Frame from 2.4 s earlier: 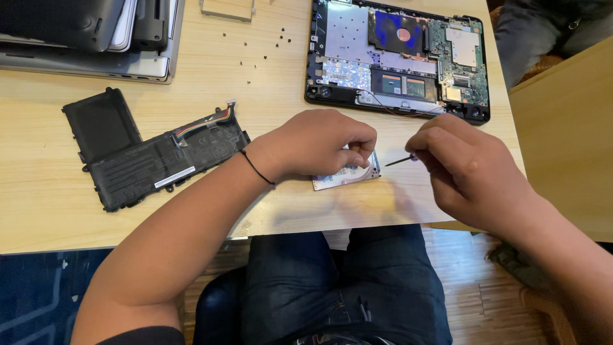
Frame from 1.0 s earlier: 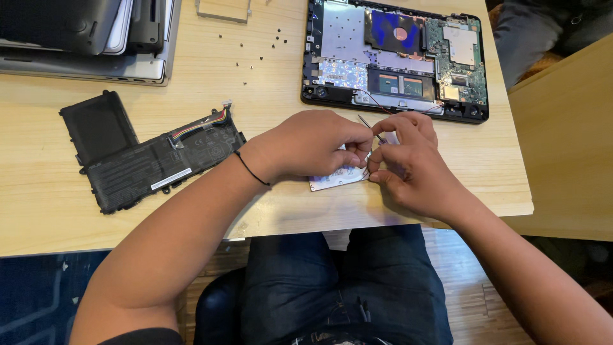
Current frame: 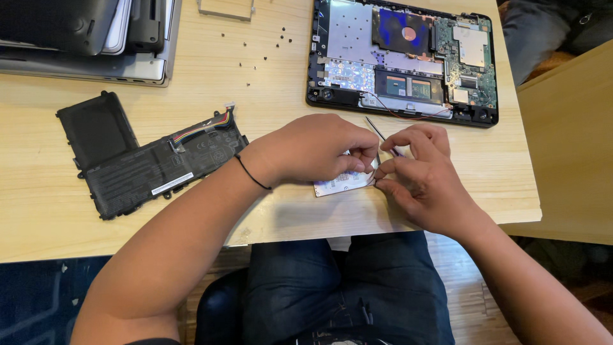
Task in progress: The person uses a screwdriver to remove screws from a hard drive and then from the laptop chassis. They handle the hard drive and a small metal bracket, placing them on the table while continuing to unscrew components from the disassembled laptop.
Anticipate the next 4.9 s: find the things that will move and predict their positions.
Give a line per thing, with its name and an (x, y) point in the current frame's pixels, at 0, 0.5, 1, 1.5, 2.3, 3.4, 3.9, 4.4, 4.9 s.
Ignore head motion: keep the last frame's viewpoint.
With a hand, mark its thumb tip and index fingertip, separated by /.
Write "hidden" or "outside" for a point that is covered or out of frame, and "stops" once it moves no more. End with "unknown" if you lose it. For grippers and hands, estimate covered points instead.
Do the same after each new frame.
left hand: (362, 168)/(361, 168) (361, 168)/(361, 168) (360, 161)/(356, 161) (350, 154)/(344, 154) (346, 152)/(345, 154) (341, 154)/(338, 155) (341, 154)/(337, 156) (341, 156)/(338, 156) (355, 149)/(353, 150)
right hand: (375, 181)/(378, 175) (373, 171)/(379, 176) (373, 176)/(377, 176) (342, 178)/(345, 182) (374, 127)/(378, 130) (381, 133)/(376, 133) (375, 145)/(368, 146) (371, 141)/(371, 146) (401, 134)/(392, 134)

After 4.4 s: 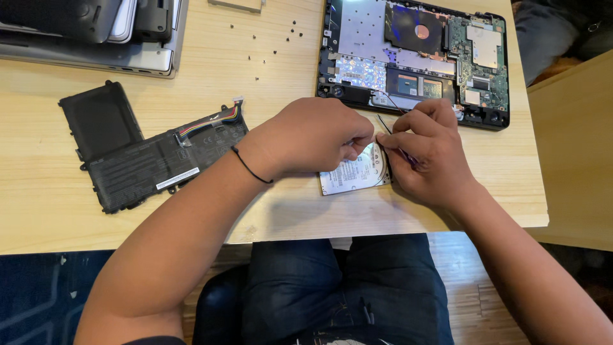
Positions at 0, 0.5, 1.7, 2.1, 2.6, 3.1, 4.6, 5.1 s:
purple-handled screwdriver: (398, 148) (398, 148) (398, 148) (398, 148) (398, 148) (398, 148) (422, 163) (492, 106)
left hand: (351, 154)/(349, 155) (366, 148)/(365, 149) (410, 149)/(416, 143) (372, 165)/(382, 162) (357, 170)/(375, 168) (357, 169)/(374, 166) (395, 175)/(407, 169) unknown
right hand: (382, 140)/(382, 145) (414, 134)/(404, 133) (420, 139)/(421, 146) (402, 176)/(400, 175) (391, 176)/(391, 177) (389, 178)/(390, 178) (412, 164)/(420, 153) (494, 80)/(526, 68)

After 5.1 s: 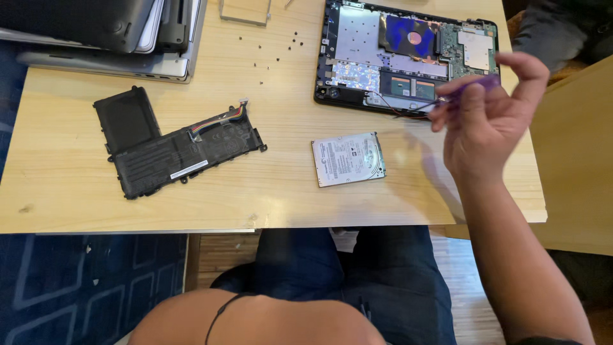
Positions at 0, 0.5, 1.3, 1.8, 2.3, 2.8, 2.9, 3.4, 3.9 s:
purple-handled screwdriver: (452, 96) (400, 96) (395, 95) (398, 96) (404, 94) (409, 93) (411, 92) (402, 99) (398, 104)
silver laptop hard drive: (348, 159) (348, 159) (359, 163) (359, 165) (361, 164) (351, 167) stops
right hand: (471, 79)/(498, 67) (413, 92)/(409, 86) (393, 106)/(394, 105) (394, 107)/(395, 104) (393, 116)/(393, 102) (389, 119)/(398, 102) (389, 117)/(400, 102) (381, 117)/(402, 120) (398, 124)/(394, 114)

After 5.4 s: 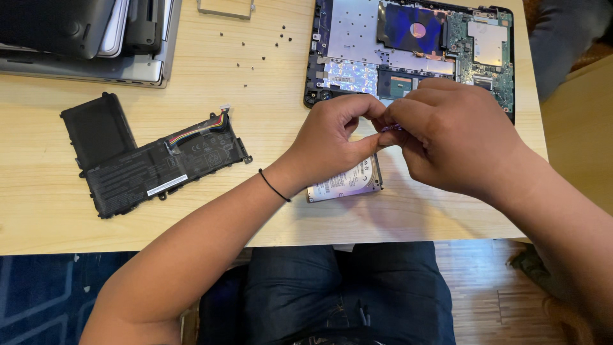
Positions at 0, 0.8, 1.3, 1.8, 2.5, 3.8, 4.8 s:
left hand: (396, 138)/(386, 129) (396, 135)/(391, 127) (379, 132)/(387, 126) (384, 135)/(388, 127) (392, 136)/(390, 131) (396, 134)/(386, 131) (392, 139)/(398, 128)
right hand: (407, 132)/(396, 125) (399, 125)/(407, 120) (380, 130)/(405, 112) (411, 128)/(391, 116) (414, 130)/(402, 124) (387, 124)/(423, 125) (415, 128)/(401, 126)

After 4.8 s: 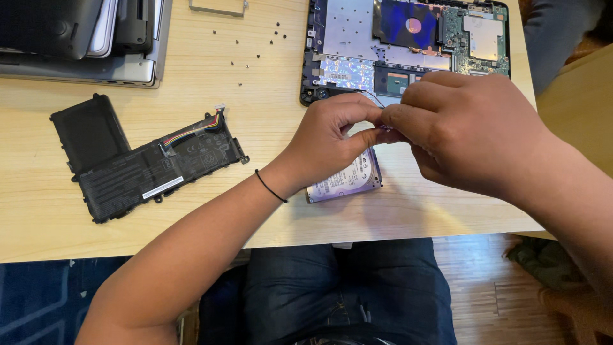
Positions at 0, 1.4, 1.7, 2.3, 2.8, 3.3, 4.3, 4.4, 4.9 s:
left hand: (391, 136)/(397, 125) (392, 135)/(396, 125) (392, 134)/(396, 124) (390, 134)/(396, 123) (392, 133)/(396, 121) (395, 132)/(389, 129) (381, 132)/(385, 129) (376, 131)/(389, 129) (379, 133)/(390, 130)
right hand: (414, 125)/(400, 123) (411, 124)/(399, 122) (415, 124)/(401, 122) (409, 123)/(406, 123) (410, 122)/(401, 119) (391, 123)/(420, 123) (399, 126)/(396, 116) (423, 123)/(391, 117) (381, 136)/(411, 118)

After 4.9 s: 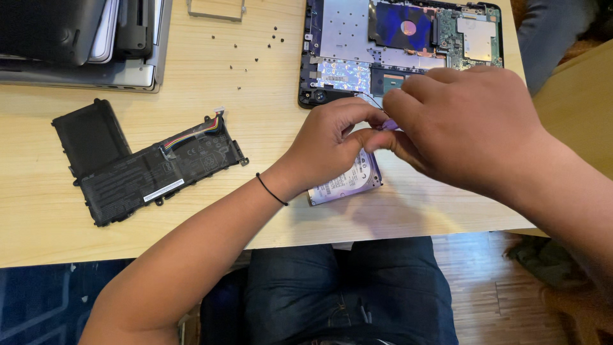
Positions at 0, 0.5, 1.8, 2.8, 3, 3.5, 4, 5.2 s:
purple-handled screwdriver: (389, 125) hidden (398, 177) (391, 178) stops
left hand: (375, 132)/(386, 129) (377, 131)/(387, 129) (362, 175)/(370, 170) (361, 173)/(368, 171) stops
right hand: (378, 135)/(406, 117) (404, 126)/(389, 119) (426, 169)/(404, 173) (422, 172)/(396, 176) (423, 172)/(396, 176) (429, 181)/(415, 190) (430, 177)/(413, 188) (417, 172)/(407, 181)

